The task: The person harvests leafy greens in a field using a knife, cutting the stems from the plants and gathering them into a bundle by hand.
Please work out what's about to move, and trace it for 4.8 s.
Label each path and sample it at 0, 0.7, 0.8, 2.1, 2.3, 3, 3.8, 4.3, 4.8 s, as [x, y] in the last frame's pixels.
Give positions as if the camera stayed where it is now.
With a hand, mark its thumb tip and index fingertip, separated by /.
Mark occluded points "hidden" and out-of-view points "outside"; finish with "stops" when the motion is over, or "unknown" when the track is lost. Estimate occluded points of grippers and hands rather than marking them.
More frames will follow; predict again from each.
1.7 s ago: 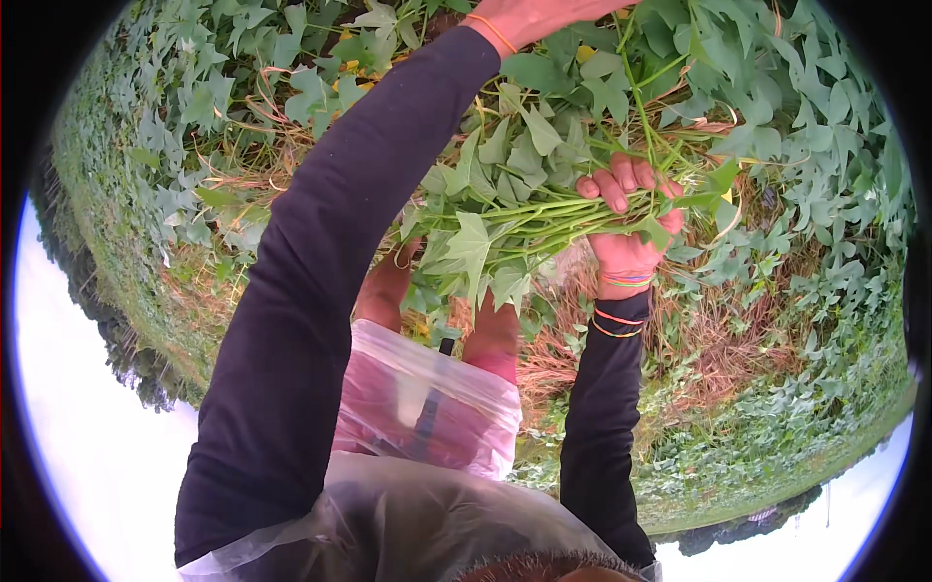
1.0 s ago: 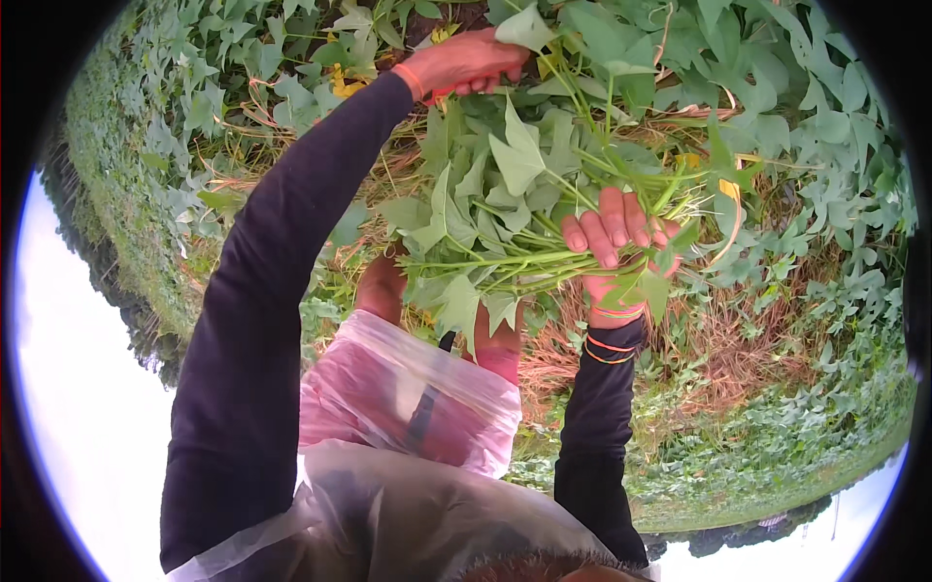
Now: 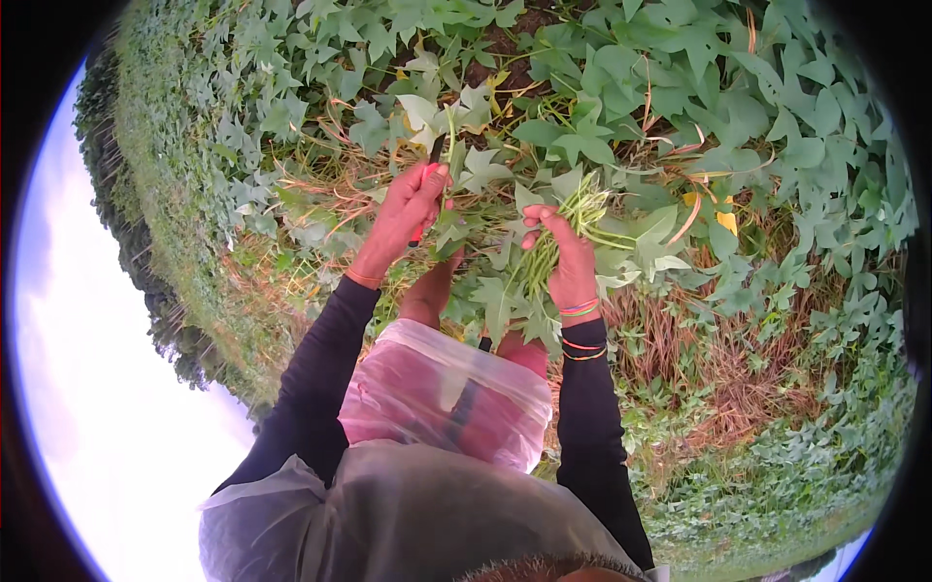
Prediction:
bundle of leafy green stems: [550, 250] [539, 290] [540, 292] [653, 232] [644, 233] [600, 290] [552, 160] [530, 124] [550, 137]
knife with red handle: [428, 182] [513, 220] [515, 223] [600, 179] [557, 130] [530, 108] [493, 82] [457, 66] [472, 58]
left hand: [443, 170]/[446, 187] [515, 212]/[513, 234] [525, 211]/[523, 230] [600, 195]/[597, 184] [562, 143]/[554, 145] outside [489, 90]/[483, 93] [450, 77]/[453, 78] [493, 47]/[492, 44]
right hand: [553, 216]/[533, 213] [572, 250]/[559, 250] [580, 257]/[565, 257] [682, 168]/[671, 173] [659, 182]/[652, 190] [575, 315]/[569, 315] [544, 116]/[537, 125] [506, 90]/[511, 101] [529, 104]/[537, 108]

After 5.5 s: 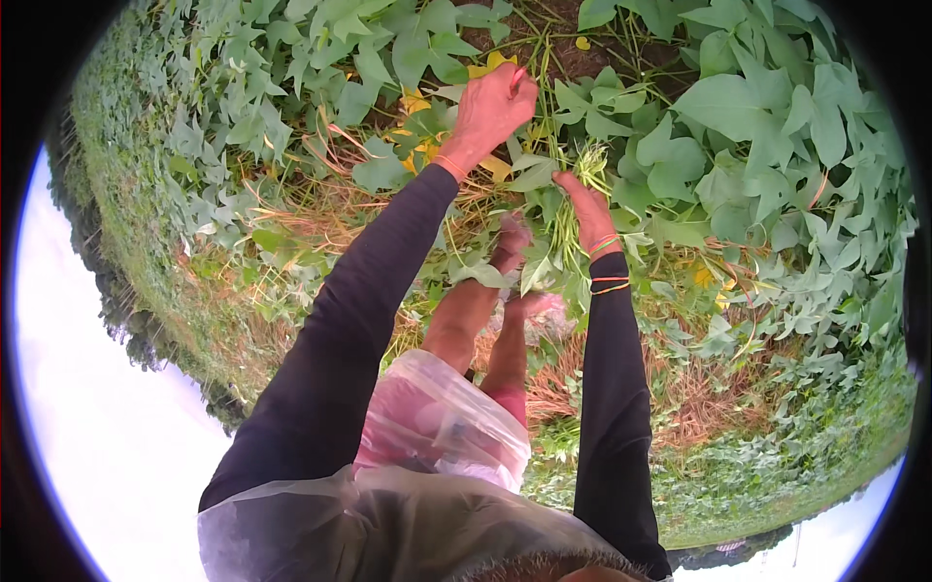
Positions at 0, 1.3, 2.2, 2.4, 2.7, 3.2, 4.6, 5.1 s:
bundle of leafy green stems: [568, 218] [531, 299] [545, 311] [543, 309] [534, 315] [525, 323] [501, 158] [473, 158]
knife with red handle: [517, 80] [468, 276] [470, 313] [464, 298] [469, 285] [486, 272] [437, 124] hidden
left hand: [529, 81]/[516, 85] [488, 294]/[467, 288] [479, 318]/[468, 314] [478, 305]/[470, 298] [476, 288]/[473, 297] [495, 276]/[487, 288] [445, 125]/[443, 116] [457, 13]/[439, 29]
right hand: [562, 175]/[553, 174] [495, 310]/[497, 283] [564, 276]/[558, 266] [564, 277]/[555, 268] [568, 282]/[555, 279] [575, 291]/[546, 286] [552, 88]/[534, 84] [538, 93]/[525, 92]

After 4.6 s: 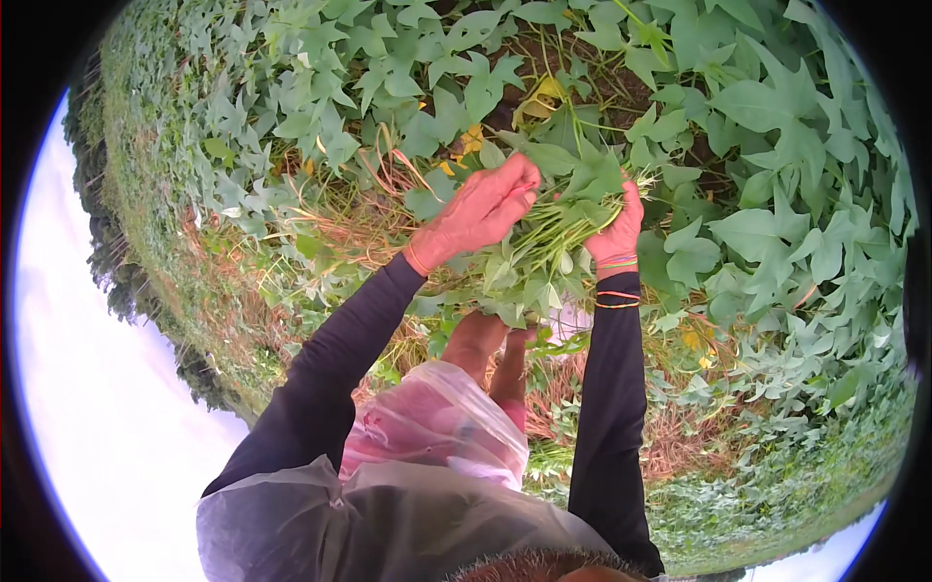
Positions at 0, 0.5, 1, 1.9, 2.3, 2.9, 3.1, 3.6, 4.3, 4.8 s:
bundle of leafy green stems: [565, 226] [542, 219] [548, 231] [563, 403] [618, 444] [619, 447] [620, 448] [628, 459] [622, 475] [580, 449]
knife with red handle: [527, 189] hidden hidden [605, 354] [656, 374] [651, 407] [644, 424] [652, 416] [636, 434] hidden
left hand: [535, 193]/[532, 181] [554, 71]/[531, 79] [529, 70]/[503, 80] [624, 339]/[621, 342] [667, 378]/[662, 374] [656, 411]/[648, 403] [643, 427]/[643, 421] [651, 425]/[642, 419] [638, 440]/[627, 440] [712, 420]/[706, 402]
right hand: [624, 178]/[609, 167] [612, 180]/[600, 173] [605, 185]/[589, 177] [618, 384]/[596, 391] [650, 434]/[633, 435] [646, 442]/[643, 430] [648, 440]/[652, 422] [650, 455]/[647, 451] [625, 483]/[635, 469] [582, 448]/[576, 435]

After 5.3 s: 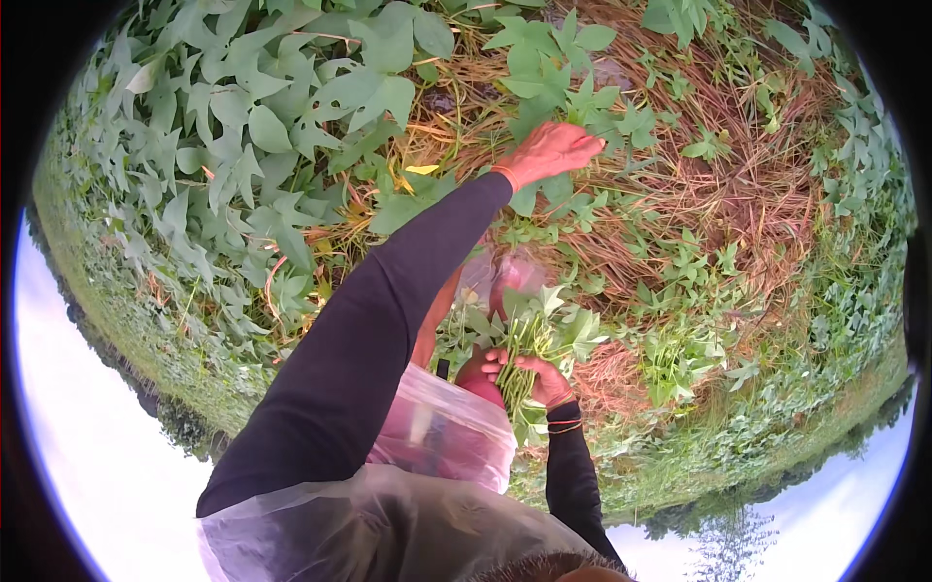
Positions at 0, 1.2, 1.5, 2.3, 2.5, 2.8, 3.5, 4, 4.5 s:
bundle of leafy green stems: [527, 356] [466, 195] [464, 216] [533, 245] [508, 282] [505, 383] [543, 442] [433, 374] [433, 289]
knife with red handle: hidden [368, 252] [367, 259] [381, 168] [477, 219] [514, 271] [554, 290] [431, 238] hidden
left hand: [610, 148]/[579, 158] [352, 221]/[376, 231] [359, 221]/[381, 234] [408, 170]/[410, 172] [485, 220]/[488, 224] [519, 278]/[531, 283] [557, 309]/[571, 306] [424, 242]/[461, 250] [189, 272]/[195, 276]
right hand: [524, 359]/[504, 358] [540, 127]/[493, 130] [530, 139]/[481, 144] [551, 183]/[536, 188] [542, 232]/[512, 237] [561, 369]/[500, 342] [603, 454]/[546, 420] [468, 349]/[428, 329] [421, 265]/[421, 271]

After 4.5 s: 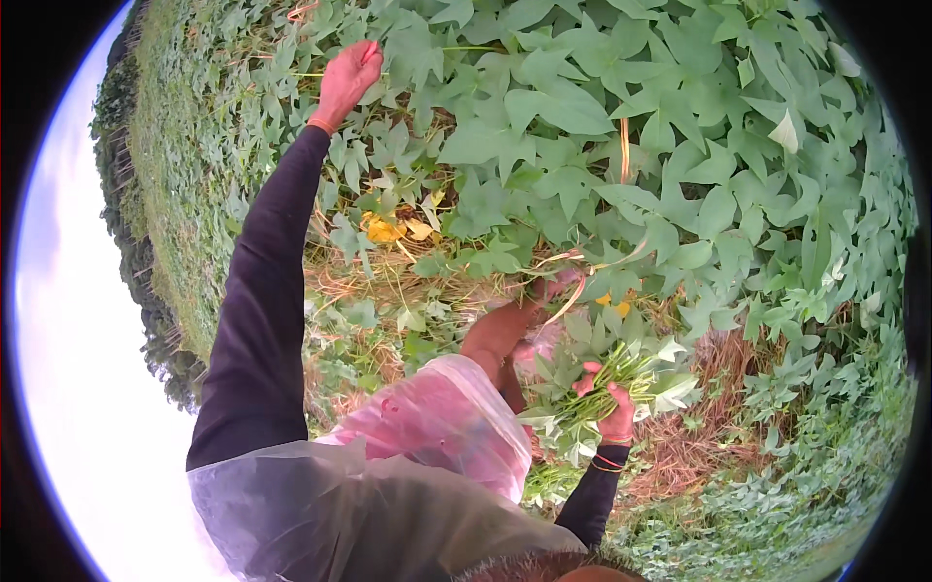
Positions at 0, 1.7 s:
bundle of leafy green stems: [600, 396] [470, 340]
left hand: [381, 55]/[372, 63] [411, 363]/[401, 380]
right hand: [616, 385]/[592, 369] [538, 295]/[491, 294]

